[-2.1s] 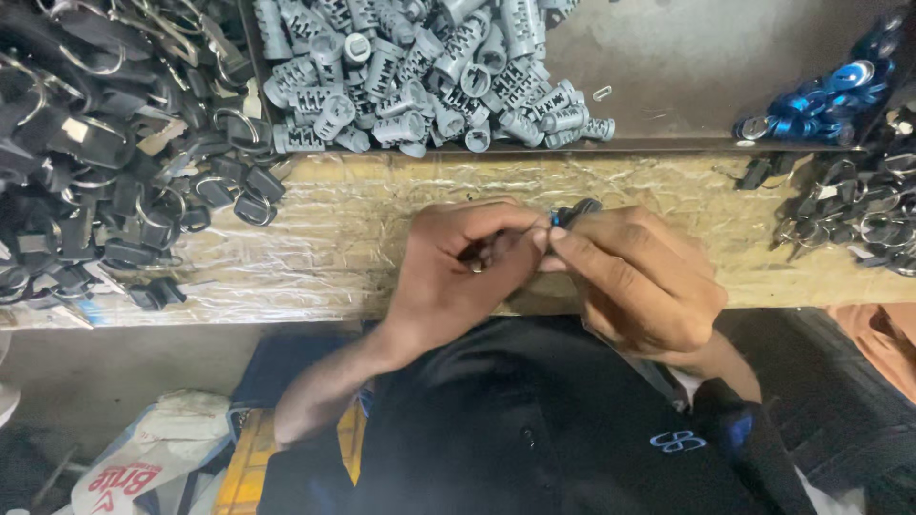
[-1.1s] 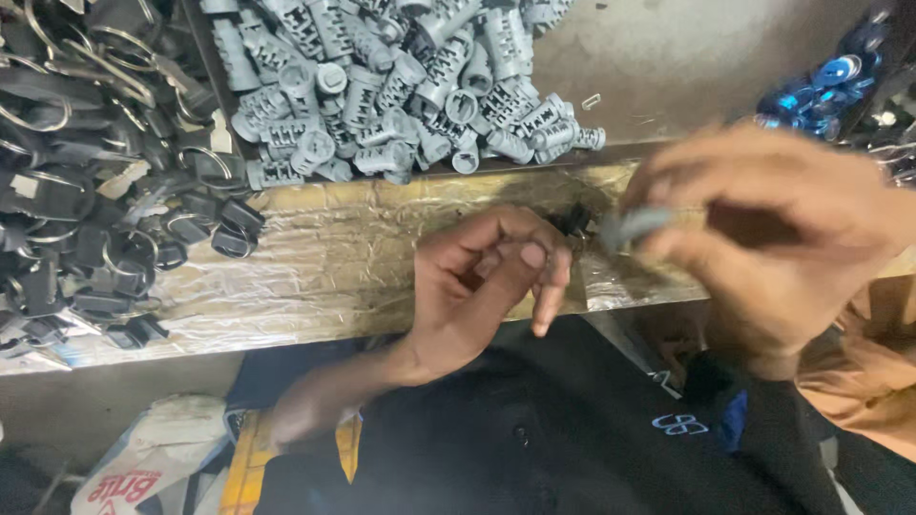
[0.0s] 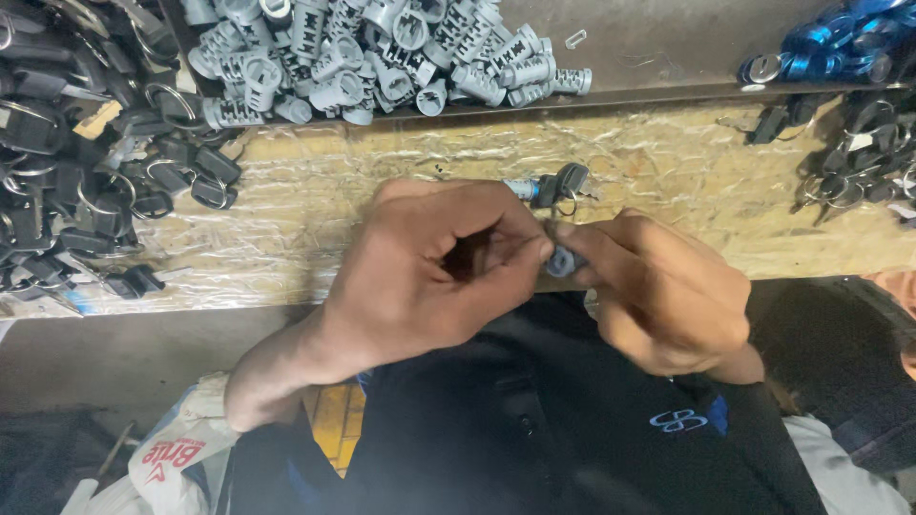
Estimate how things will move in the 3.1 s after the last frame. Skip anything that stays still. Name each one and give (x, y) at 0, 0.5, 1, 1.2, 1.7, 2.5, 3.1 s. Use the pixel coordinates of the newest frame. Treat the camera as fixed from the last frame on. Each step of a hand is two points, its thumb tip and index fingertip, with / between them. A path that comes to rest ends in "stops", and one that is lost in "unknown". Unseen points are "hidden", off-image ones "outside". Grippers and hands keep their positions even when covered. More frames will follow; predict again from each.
grey slotted lock cylinder: (560, 262) (561, 247) (538, 240) (495, 211) (504, 196) (561, 269) (526, 272)
blue metal cap: hidden hidden hidden hidden outside (573, 267) (535, 270)
left hand: (534, 259)/(523, 265) (556, 243)/(540, 239) (539, 248)/(534, 229) (487, 211)/(487, 198) (484, 194)/(492, 181) (572, 270)/(550, 266) (547, 264)/(548, 245)
right hand: (603, 264)/(583, 219) (608, 261)/(584, 208) (563, 264)/(575, 235) (763, 100)/(760, 87) outside (576, 271)/(579, 244) (550, 291)/(562, 267)

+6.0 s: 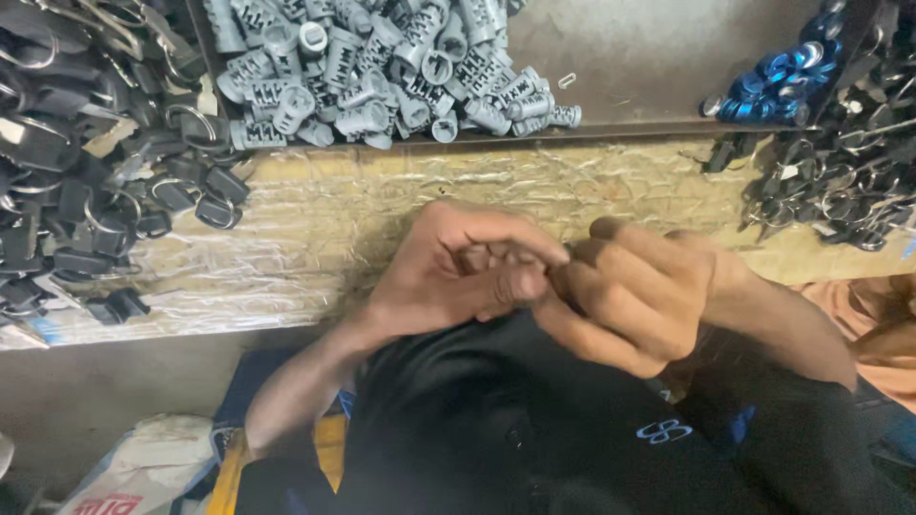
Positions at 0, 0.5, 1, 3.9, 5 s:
left hand: (533, 272)/(559, 260) (471, 221)/(473, 211) (437, 231)/(445, 233) (473, 216)/(477, 219) (505, 254)/(519, 251)

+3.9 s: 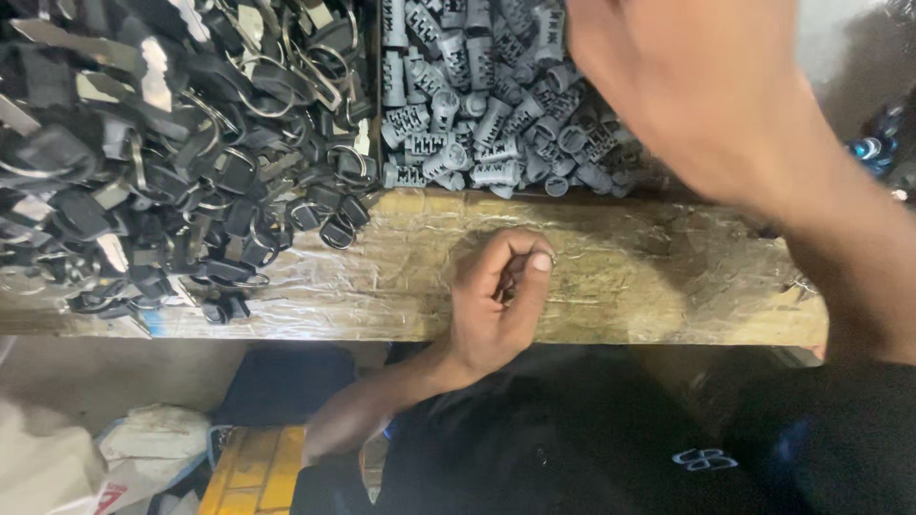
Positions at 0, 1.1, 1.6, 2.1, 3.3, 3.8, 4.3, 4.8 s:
grey slotted lock cylinder: hidden hidden hidden (695, 121) (624, 294) (566, 273) (579, 279) (577, 278)
blue metal cap: hidden hidden hidden hidden hidden (802, 174) (735, 141) (727, 198)
left hand: (547, 258)/(549, 261) (577, 297)/(589, 296) (583, 288)/(590, 285) (574, 265)/(579, 272) (640, 300)/(632, 281) (564, 271)/(567, 267) (569, 274)/(566, 272) (572, 285)/(567, 280)

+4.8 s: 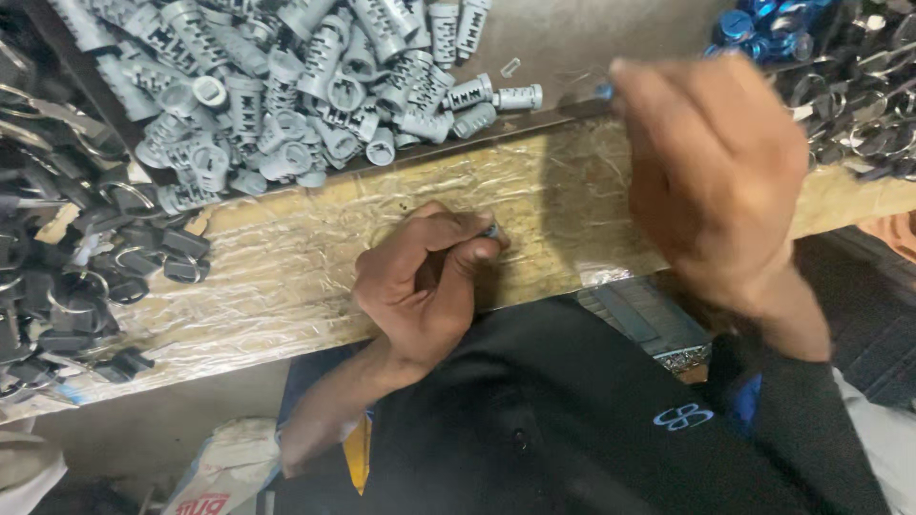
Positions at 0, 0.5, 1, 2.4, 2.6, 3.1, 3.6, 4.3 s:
grey slotted lock cylinder: (490, 232) (528, 295) (550, 269) (508, 221) (504, 194) stops
blue metal cap: (607, 92) (541, 296) (565, 268) (515, 219) (515, 211) (513, 190) stops
black-headed keys on a ring: (716, 105) (716, 105) (716, 105) (532, 217) (550, 184) (535, 183) stops
left hand: (487, 240)/(476, 238) (532, 305)/(521, 284) (579, 270)/(575, 244) (518, 231)/(518, 205) (529, 214)/(528, 179) (505, 231)/(519, 216) (461, 219)/(459, 199) (466, 222)/(471, 218)
right hand: (623, 114)/(604, 89) (544, 327)/(560, 288) (624, 226)/(623, 214) (548, 216)/(547, 222) (692, 18)/(682, 21) (554, 170)/(560, 167) (637, 57)/(642, 66) (569, 3)/(571, 12)

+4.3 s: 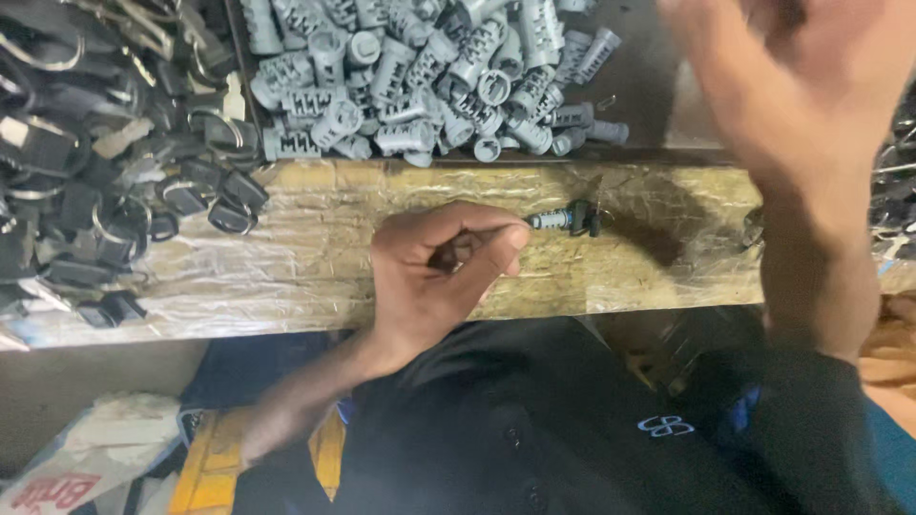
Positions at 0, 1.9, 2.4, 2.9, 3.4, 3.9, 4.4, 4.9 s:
grey slotted lock cylinder: (607, 132) (607, 132) (607, 132) (607, 132) (607, 132) (607, 132) (592, 139) (610, 251)
left hand: (514, 236)/(517, 234) (520, 226)/(517, 219) (517, 216)/(510, 204) (490, 212)/(498, 210) (522, 251)/(538, 245) (520, 246)/(523, 246) (520, 247)/(518, 242) (547, 248)/(564, 258)

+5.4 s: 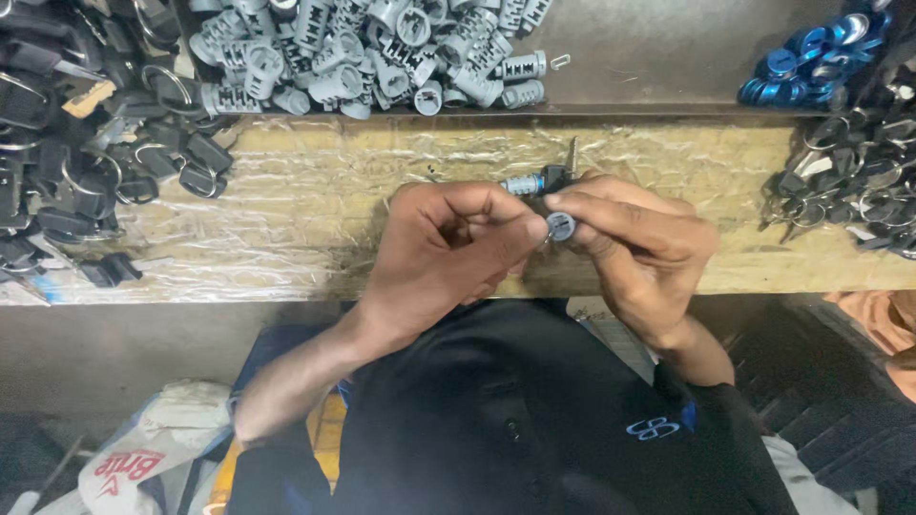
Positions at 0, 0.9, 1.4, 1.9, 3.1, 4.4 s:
black-headed keys on a ring: (561, 175) (561, 175) (561, 175) (561, 175) (561, 175) (553, 195)
grey slotted lock cylinder: (561, 226) (549, 255) (510, 266) (486, 217) (492, 213) (474, 192)
left hand: (528, 229)/(534, 241) (527, 249)/(515, 254) (520, 251)/(505, 235) (478, 211)/(476, 198) (486, 209)/(482, 195) (481, 197)/(483, 175)
right hand: (571, 224)/(563, 199) (596, 262)/(566, 224) (542, 264)/(539, 241) (825, 116)/(834, 103) (718, 46)/(726, 22) (555, 226)/(583, 185)

